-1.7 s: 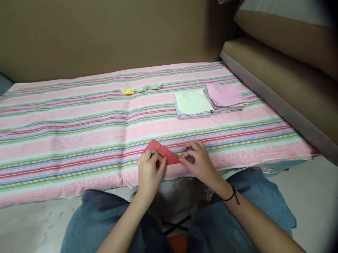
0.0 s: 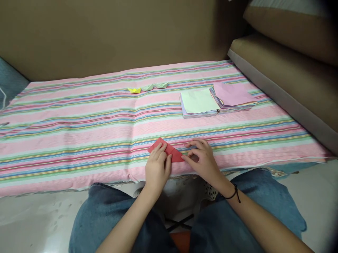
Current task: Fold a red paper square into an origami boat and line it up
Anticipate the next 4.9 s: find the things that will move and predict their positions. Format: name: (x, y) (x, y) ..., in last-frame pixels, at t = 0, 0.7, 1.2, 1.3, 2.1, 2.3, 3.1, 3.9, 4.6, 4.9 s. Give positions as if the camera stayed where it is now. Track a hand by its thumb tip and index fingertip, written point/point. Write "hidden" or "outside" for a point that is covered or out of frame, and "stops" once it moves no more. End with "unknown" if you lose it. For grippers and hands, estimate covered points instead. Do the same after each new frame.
left hand: (170, 156)/(170, 159) (170, 154)/(171, 155) (172, 157)/(176, 150) (172, 157)/(176, 150) (173, 157)/(176, 151) (177, 158)/(176, 152) (171, 160)/(174, 151) (179, 177)/(172, 161) (157, 168)/(155, 159) (168, 165)/(169, 157)
right hand: (183, 155)/(189, 160) (184, 153)/(189, 160) (189, 152)/(188, 152) (194, 153)/(187, 150) (196, 163)/(190, 162) (197, 156)/(190, 154) (184, 158)/(177, 156) (184, 158)/(176, 155) (184, 158)/(177, 156) (178, 161)/(176, 155)

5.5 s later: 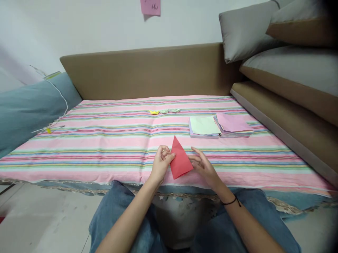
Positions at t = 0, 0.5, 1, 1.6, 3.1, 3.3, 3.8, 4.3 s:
red origami paper: (180, 160) (183, 169) (185, 169) (181, 166) (178, 162) stops
left hand: (175, 153)/(171, 152) (181, 163)/(185, 160) (181, 164)/(183, 163) (178, 173)/(178, 166) (179, 173)/(183, 162) (180, 171)/(183, 161) (181, 164)/(182, 164) (181, 165)/(183, 162)
right hand: (192, 163)/(192, 147) (190, 164)/(190, 148) (190, 164)/(186, 161) (191, 187)/(185, 165) (186, 159)/(190, 162) (186, 159)/(190, 163) (186, 159)/(191, 161) (194, 157)/(194, 158)

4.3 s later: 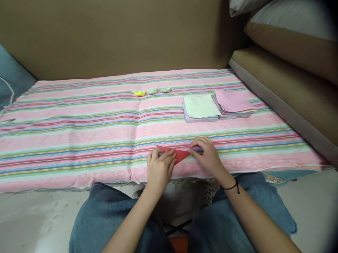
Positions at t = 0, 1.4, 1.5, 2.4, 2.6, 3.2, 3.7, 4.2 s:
left hand: (176, 159)/(178, 154) (176, 159)/(178, 156) (174, 159)/(178, 155) (173, 161)/(178, 154) (172, 161)/(178, 155) (169, 162)/(178, 154) (171, 162)/(178, 155) (172, 168)/(178, 154)
right hand: (190, 147)/(191, 148) (182, 175)/(178, 160) (179, 176)/(174, 163) (182, 178)/(172, 169) (183, 178)/(172, 169) (183, 177)/(171, 169) (183, 178)/(172, 171) (182, 177)/(175, 166)

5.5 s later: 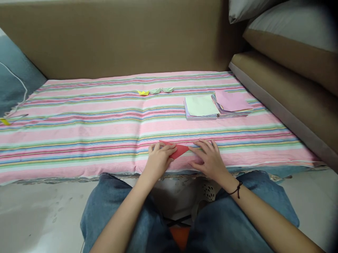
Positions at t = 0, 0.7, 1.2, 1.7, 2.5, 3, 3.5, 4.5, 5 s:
red origami paper: (176, 150) (170, 148) (175, 150) (161, 134) (177, 144) (180, 141) (180, 142) (181, 143) (179, 145)
left hand: (172, 158)/(179, 148) (172, 157)/(175, 153) (173, 152)/(176, 151) (154, 140)/(152, 141) (172, 146)/(172, 144) (181, 145)/(181, 141) (180, 145)/(181, 141) (182, 145)/(181, 140) (177, 148)/(178, 140)
right hand: (190, 160)/(190, 147) (180, 152)/(175, 154) (182, 148)/(179, 151) (192, 138)/(185, 135) (179, 145)/(179, 143) (182, 140)/(182, 141) (182, 141)/(181, 139) (183, 142)/(181, 140) (182, 145)/(178, 137)

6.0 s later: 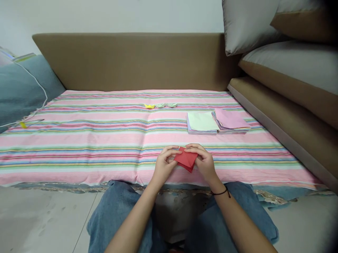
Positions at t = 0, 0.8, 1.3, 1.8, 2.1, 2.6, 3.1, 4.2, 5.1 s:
red origami paper: (186, 159) (179, 157) (179, 162) (181, 162) (179, 169) (179, 164) (180, 162) (184, 165) (193, 181)
left hand: (180, 159)/(183, 153) (178, 160)/(178, 151) (176, 157)/(177, 152) (174, 156)/(175, 154) (177, 159)/(175, 158) (173, 155)/(171, 154) (174, 156)/(170, 151) (180, 163)/(181, 154) (181, 170)/(180, 170)
right hand: (191, 153)/(185, 151) (183, 161)/(181, 157) (182, 164)/(181, 164) (185, 160)/(186, 166) (181, 167)/(187, 173) (185, 160)/(185, 161) (187, 157)/(185, 156) (186, 160)/(184, 153) (187, 173)/(183, 160)

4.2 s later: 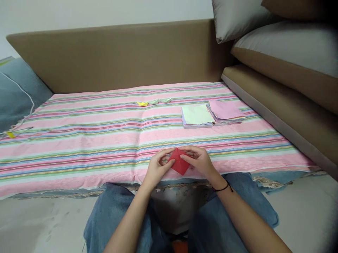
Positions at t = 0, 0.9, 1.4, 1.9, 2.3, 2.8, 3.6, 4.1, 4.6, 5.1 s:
red origami paper: (180, 161) (188, 176) (187, 168) (187, 168) (184, 167) (187, 166) (179, 155) (180, 152) (183, 155) (175, 151)
left hand: (175, 160)/(176, 150) (176, 167)/(175, 167) (176, 162)/(175, 162) (175, 159)/(175, 161) (173, 158)/(173, 161) (168, 152)/(171, 155) (168, 152)/(164, 162) (170, 153)/(170, 163) (173, 155)/(172, 167) (170, 153)/(166, 165)
right hand: (181, 156)/(179, 149) (183, 169)/(178, 156) (181, 161)/(181, 146) (180, 161)/(180, 147) (179, 163)/(179, 148) (180, 161)/(181, 143) (185, 154)/(188, 138) (186, 151)/(183, 147) (178, 160)/(178, 161) (180, 157)/(180, 158)

